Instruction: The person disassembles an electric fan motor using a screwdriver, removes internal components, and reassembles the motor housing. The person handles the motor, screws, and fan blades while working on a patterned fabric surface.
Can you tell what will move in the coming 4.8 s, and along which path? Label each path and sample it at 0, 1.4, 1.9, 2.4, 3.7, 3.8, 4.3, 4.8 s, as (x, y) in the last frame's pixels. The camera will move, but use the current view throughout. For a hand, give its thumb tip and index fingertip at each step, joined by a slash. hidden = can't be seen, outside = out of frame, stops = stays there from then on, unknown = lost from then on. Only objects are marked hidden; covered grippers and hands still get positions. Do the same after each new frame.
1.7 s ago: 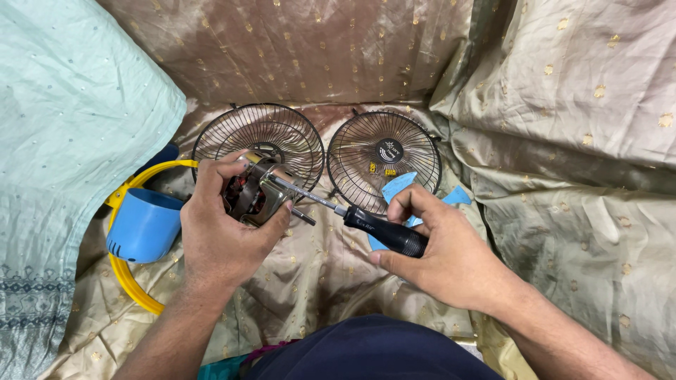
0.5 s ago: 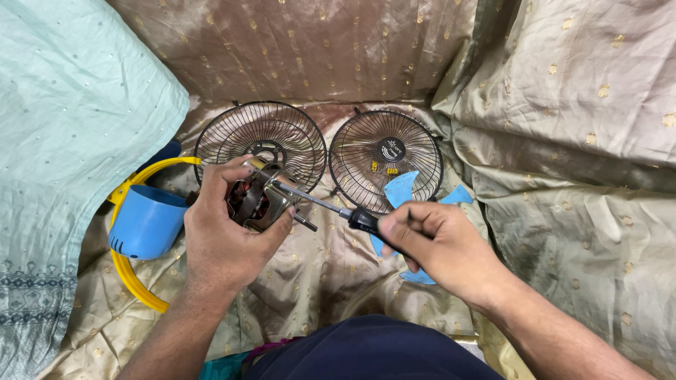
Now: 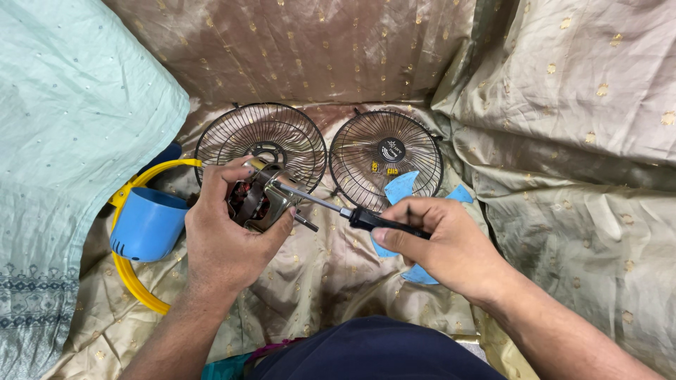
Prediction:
right hand: (379, 239)/(379, 234) (364, 241)/(365, 254) (363, 240)/(361, 242) (370, 232)/(372, 218) (374, 243)/(380, 225) (367, 235)/(370, 232) (375, 237)/(377, 231) (375, 235)/(374, 243)

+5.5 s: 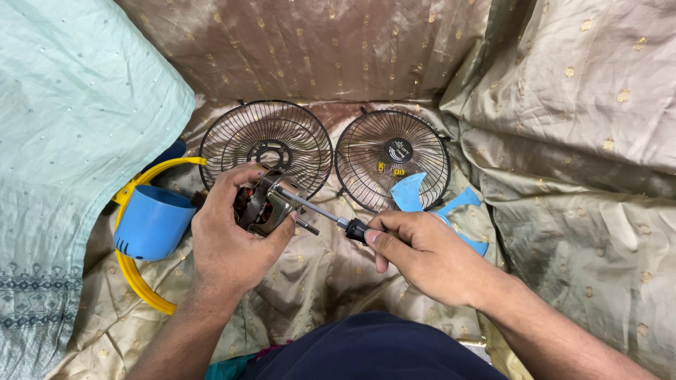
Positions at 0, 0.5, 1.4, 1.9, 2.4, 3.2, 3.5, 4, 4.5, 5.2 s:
left hand: (292, 216)/(259, 171) (294, 216)/(263, 169) (292, 215)/(262, 169) (294, 214)/(260, 171) (289, 211)/(253, 172) (290, 218)/(255, 180) (293, 217)/(256, 178) (293, 215)/(258, 179) (294, 218)/(256, 182) (299, 224)/(264, 189)
right hand: (370, 241)/(379, 261) (367, 234)/(371, 247) (363, 249)/(367, 259) (365, 238)/(363, 228) (366, 236)/(367, 212) (356, 266)/(371, 244) (363, 232)/(374, 268) (367, 231)/(365, 257) (356, 247)/(361, 231) (363, 252)/(366, 229)

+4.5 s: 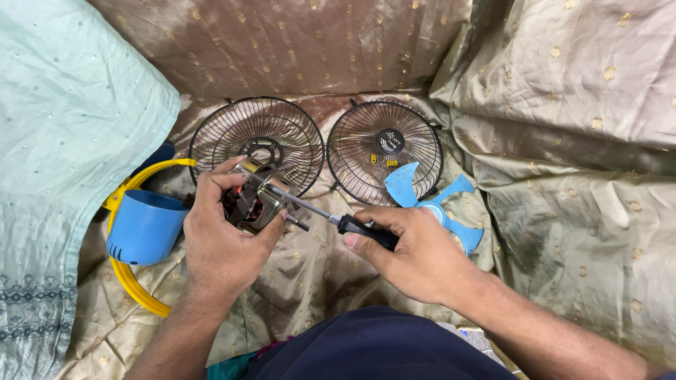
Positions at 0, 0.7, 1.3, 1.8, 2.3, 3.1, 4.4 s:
metal fan motor: (254, 197) (262, 205) (268, 222) (279, 261) (268, 257) (307, 258) (338, 246)
black-handled screwdriver: (342, 223) (349, 224) (346, 242) (375, 254) (363, 254) (335, 220) (335, 220)
left hand: (283, 215)/(243, 181) (289, 221)/(251, 187) (295, 235)/(257, 193) (292, 264)/(270, 234) (275, 251)/(257, 237) (322, 270)/(294, 234) (242, 246)/(237, 235)
right hand: (347, 241)/(351, 225) (354, 246)/(357, 223) (347, 261)/(362, 265) (375, 273)/(385, 260) (362, 270)/(381, 262) (310, 255)/(318, 231) (323, 268)/(337, 218)

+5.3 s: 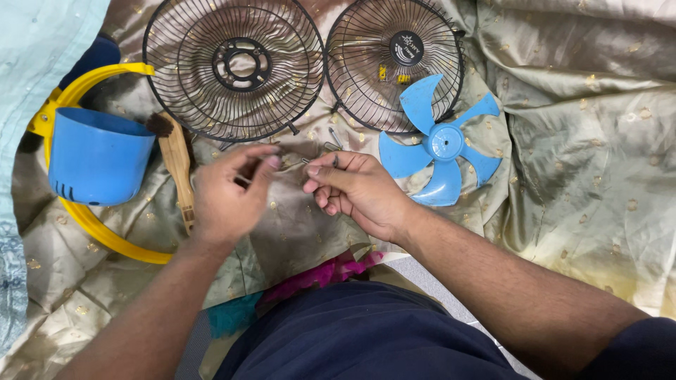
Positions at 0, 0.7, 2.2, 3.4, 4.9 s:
metal fan motor: hidden (331, 172) (311, 145) (293, 124) (274, 125)
long metal screw: (294, 167) (334, 184) hidden (311, 102) hidden
left hand: (274, 165)/(274, 153) (254, 176)/(250, 166) (328, 161)/(292, 97) (312, 156)/(278, 81) (220, 79)/(269, 71)
right hand: (318, 169)/(311, 170) (335, 184)/(340, 196) (385, 152)/(375, 165) (313, 112)/(335, 120) (409, 62)/(391, 61)

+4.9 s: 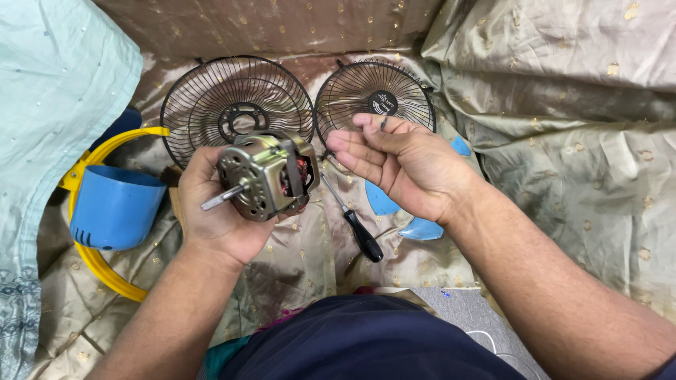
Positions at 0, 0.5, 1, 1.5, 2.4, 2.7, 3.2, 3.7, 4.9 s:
metal fan motor: (268, 176) (271, 178) (270, 163) stops
long metal screw: hidden hidden hidden (286, 127) (284, 126) (283, 125) (295, 138) stops
left hand: (225, 143)/(264, 135) (237, 150)/(244, 121) (287, 167)/(258, 108) (286, 163)/(251, 116) (280, 157)/(249, 105) (281, 158)/(245, 99) (287, 174)/(256, 113) (297, 169)/(261, 109) (295, 167)/(258, 111)
right hand: (376, 123)/(362, 123) (352, 125)/(349, 125) (307, 121)/(302, 107) (305, 128)/(289, 114) (316, 143)/(280, 126) (314, 136)/(297, 112) (306, 139)/(302, 129) (306, 134)/(299, 127) (318, 117)/(309, 119)

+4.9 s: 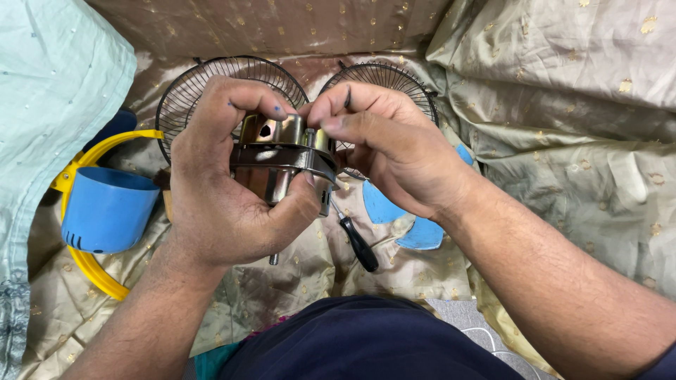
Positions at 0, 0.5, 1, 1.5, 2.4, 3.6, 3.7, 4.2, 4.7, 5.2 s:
left hand: (308, 170)/(274, 112) (310, 171)/(263, 94) (302, 175)/(276, 122) (302, 179)/(279, 128) (304, 179)/(279, 130) (304, 176)/(264, 109) (304, 177)/(251, 102) (304, 177)/(277, 121) (306, 175)/(282, 123) (306, 180)/(282, 124)
right hand: (333, 120)/(323, 122) (321, 127)/(325, 122) (320, 149)/(306, 131) (320, 146)/(314, 129) (319, 149)/(310, 132) (322, 145)/(318, 127) (322, 146)/(313, 131) (316, 141)/(312, 131) (316, 137)/(311, 130) (317, 134)/(316, 133)

